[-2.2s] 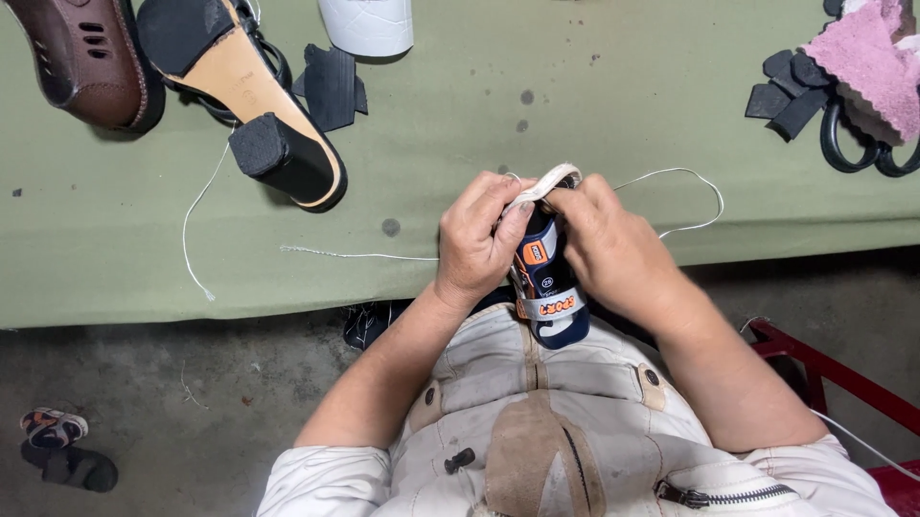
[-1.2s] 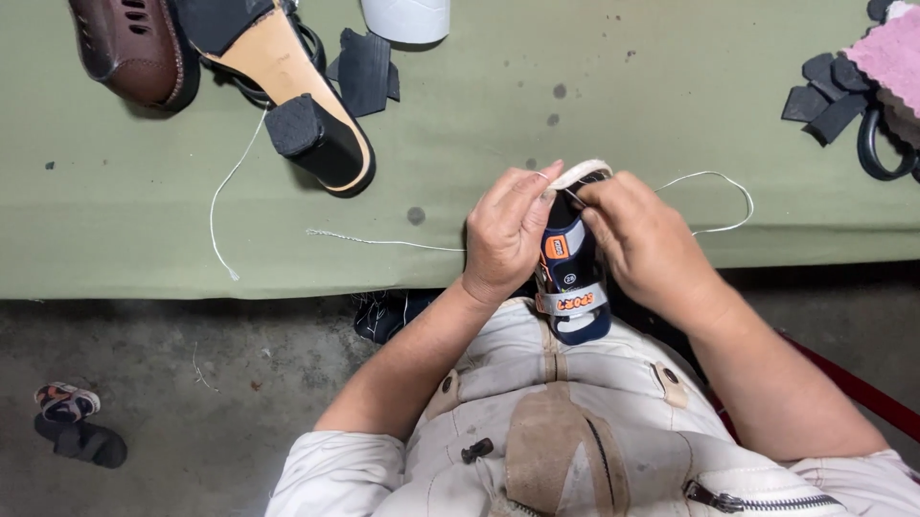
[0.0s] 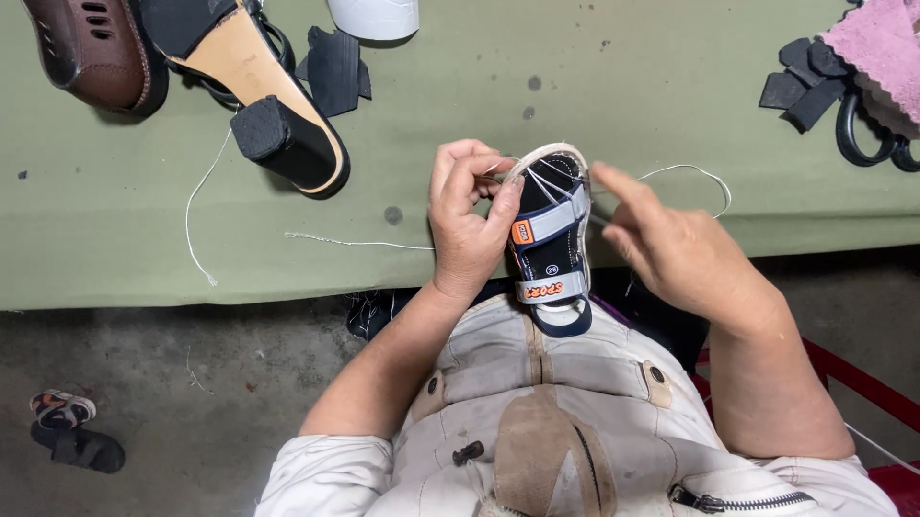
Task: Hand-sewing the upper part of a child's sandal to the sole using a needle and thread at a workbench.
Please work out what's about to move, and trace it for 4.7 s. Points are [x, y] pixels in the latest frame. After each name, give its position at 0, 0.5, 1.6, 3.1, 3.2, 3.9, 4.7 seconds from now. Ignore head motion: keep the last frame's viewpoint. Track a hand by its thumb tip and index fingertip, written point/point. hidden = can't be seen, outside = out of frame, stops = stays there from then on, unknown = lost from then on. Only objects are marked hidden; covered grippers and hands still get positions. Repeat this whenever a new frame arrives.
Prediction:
wooden-handled stitching awl: [601, 223] [594, 217] hidden hidden hidden outside hidden
long white sewing thread: [683, 167] [544, 188] [545, 190] [570, 163] [561, 170] [627, 204] [542, 168]
left hand: [516, 177]/[510, 169] [558, 216]/[554, 194] [530, 190]/[536, 183] [514, 194]/[530, 199] [515, 200]/[529, 207] [500, 225]/[514, 223] [495, 176]/[498, 164]
right hand: [617, 235]/[604, 169] [603, 226]/[594, 168] [555, 184]/[553, 179] [614, 146]/[614, 126] [596, 177]/[598, 131] [829, 181]/[819, 201] [548, 200]/[556, 201]

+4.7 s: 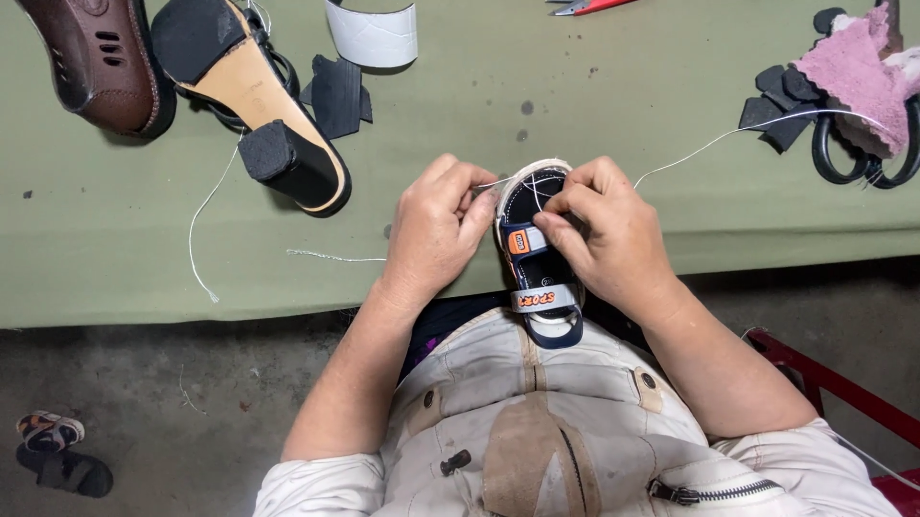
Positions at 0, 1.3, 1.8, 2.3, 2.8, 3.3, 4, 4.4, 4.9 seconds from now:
child's navy and orange sandal: [540, 256] [538, 258] [538, 261] [539, 268] [535, 275] [553, 266] [553, 256] [529, 266] [519, 267]
wooden-handled stitching awl: hidden hidden hidden [540, 212] [558, 212] [578, 212] [591, 227] [598, 235] [782, 225]
long white sewing thread: [535, 187] [496, 185] [534, 195] [636, 185] [641, 186] [667, 173] [588, 187] [587, 189] [611, 182]
left hand: [490, 194]/[493, 183] [362, 226]/[358, 243] [511, 182]/[522, 162] [529, 198]/[527, 197] [538, 204]/[538, 196] [528, 205]/[530, 190] [510, 188]/[488, 145] [528, 221]/[508, 186] [503, 202]/[507, 206]
right hand: [541, 216]/[549, 217] [555, 203]/[566, 211] [556, 208]/[564, 212] [550, 241]/[547, 237] [537, 249]/[543, 248] [593, 216]/[583, 213] [587, 167]/[570, 153] [591, 183]/[569, 174] [799, 156]/[838, 116]

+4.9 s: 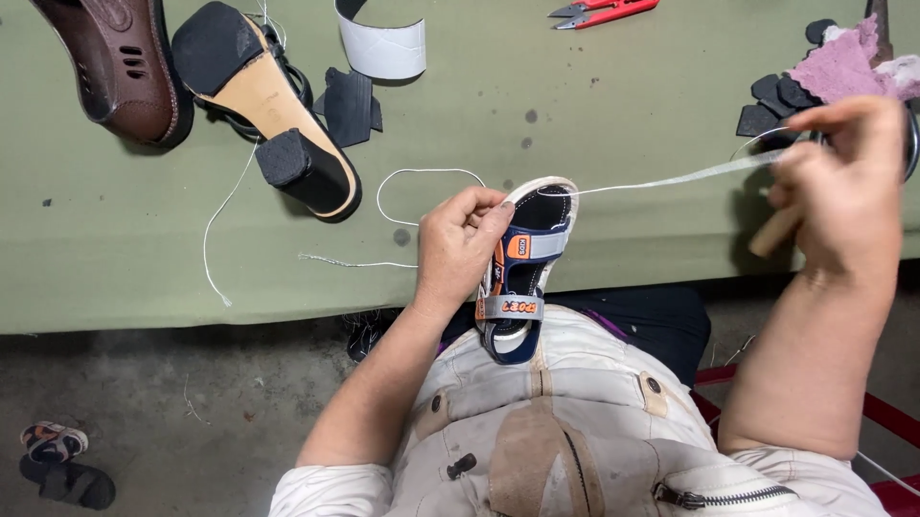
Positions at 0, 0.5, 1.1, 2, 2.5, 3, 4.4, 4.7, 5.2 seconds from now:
wooden-handled stitching awl: [778, 227] [576, 349] [584, 250] [582, 249] [565, 245] [547, 234] [564, 252] stops
long white sewing thread: [611, 188] [601, 185] [601, 185] [601, 185] [601, 185] [601, 185] [505, 182] [503, 176] [511, 188]
left hand: [507, 206]/[511, 211] [505, 203]/[508, 201] [505, 199]/[515, 192] [506, 201]/[512, 197] [505, 204]/[515, 194] [504, 210]/[511, 206] [483, 192]/[484, 181] [489, 195]/[494, 141] [509, 196]/[507, 196]
right hand: [792, 160]/[828, 121] [568, 367]/[530, 311] [589, 268]/[577, 232] [585, 267]/[577, 229] [570, 270]/[563, 233] [554, 267]/[547, 234] [557, 272]/[567, 218] [557, 268]/[568, 234] [560, 261]/[567, 236]

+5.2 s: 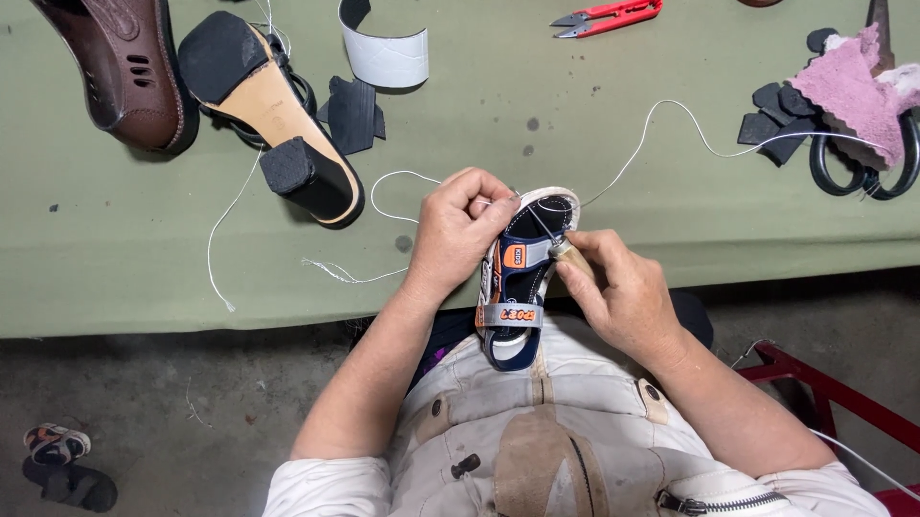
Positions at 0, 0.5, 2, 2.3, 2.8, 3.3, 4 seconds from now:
wooden-handled stitching awl: [569, 257] [568, 255] [570, 253] [566, 252] [561, 243] [563, 245] [582, 284]
long white sewing thread: [515, 195] [514, 195] [505, 209] [499, 215] [505, 196] [510, 198] [514, 205]
left hand: [512, 203]/[510, 203] [505, 202]/[508, 200] [508, 216]/[504, 216] [503, 217]/[499, 220] [508, 218]/[498, 206] [495, 207]/[503, 212] [506, 212]/[510, 214]
right hand: [564, 267]/[570, 243] [565, 266]/[567, 243] [555, 269]/[568, 234] [553, 269]/[558, 230] [552, 262]/[554, 228] [556, 253]/[562, 205] [519, 200]/[510, 192]

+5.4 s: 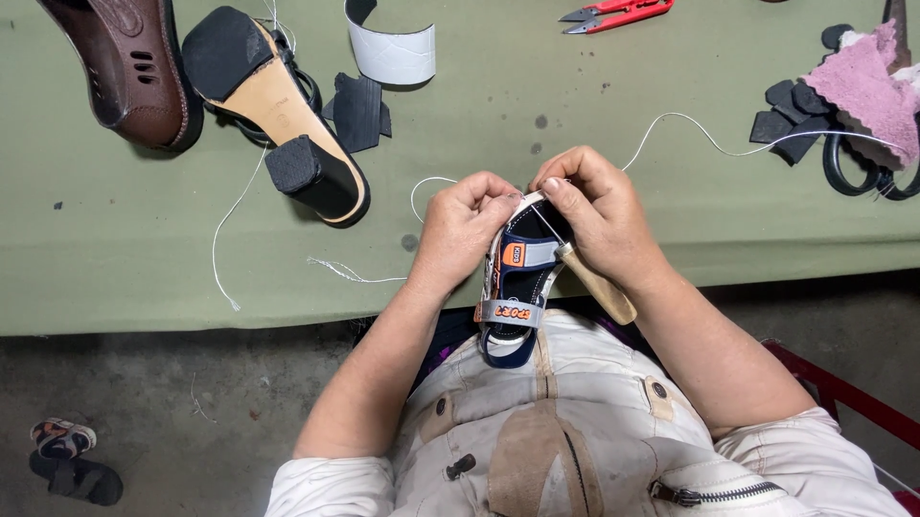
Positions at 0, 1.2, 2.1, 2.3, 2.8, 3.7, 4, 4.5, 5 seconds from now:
wooden-handled stitching awl: [591, 280] [591, 280] [591, 280] [591, 280] [591, 280] [568, 258] [544, 246] [523, 225] [522, 227]
long white sewing thread: [523, 194] [525, 181] [518, 200] [523, 204] [536, 206] [521, 184] [511, 191] stops
left hand: [513, 199]/[520, 198] [519, 182]/[517, 187] [503, 210]/[507, 208] [514, 212]/[514, 204] [532, 217]/[551, 186] [513, 205]/[514, 208] [499, 207]/[503, 210] [495, 215]/[501, 219] [513, 232]/[498, 229]
right hand: [545, 185]/[540, 189] [542, 186]/[542, 192] [546, 184]/[544, 191] [553, 179]/[548, 187] [539, 185]/[544, 190] [547, 272]/[565, 241] [539, 256]/[535, 242] [531, 230]/[539, 242] [533, 233]/[541, 241]

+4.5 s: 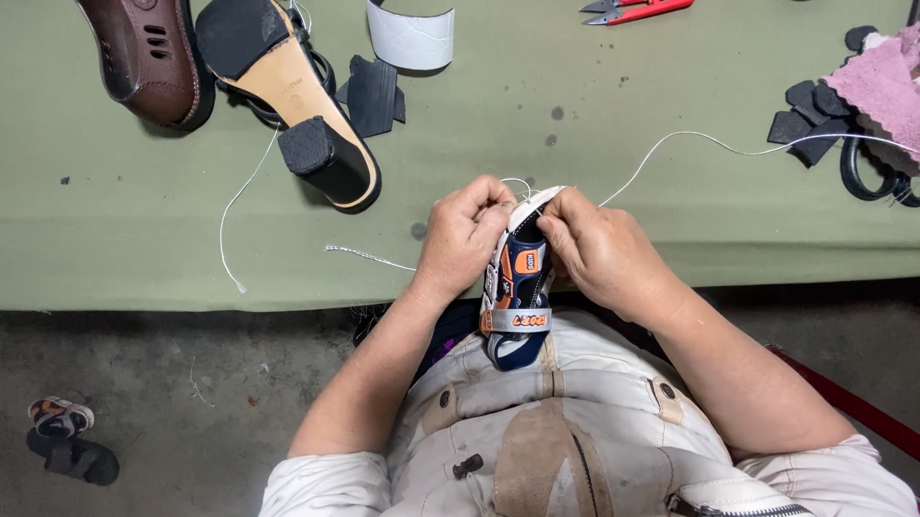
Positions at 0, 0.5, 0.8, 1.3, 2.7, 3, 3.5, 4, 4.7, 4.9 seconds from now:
wooden-handled stitching awl: [539, 214] [537, 217] [539, 220] [535, 220] [568, 217] [575, 210] [603, 248] [557, 196] [539, 219] [536, 210]
long white sewing thread: [519, 181] [518, 183] [518, 184] [517, 184] [524, 201] [527, 207] [531, 210] [534, 195] [524, 192] [523, 174]
left hand: [507, 206]/[513, 209] [526, 223]/[510, 219] [512, 214]/[504, 218] [511, 209]/[520, 199] stops
right hand: [544, 221]/[551, 235] [545, 225]/[552, 234] [541, 231]/[546, 238] [545, 242]/[542, 231] [535, 231]/[553, 213] [541, 225]/[555, 227] [567, 204]/[568, 211] [580, 192]/[562, 196] [566, 199]/[536, 183] [559, 200]/[531, 180]

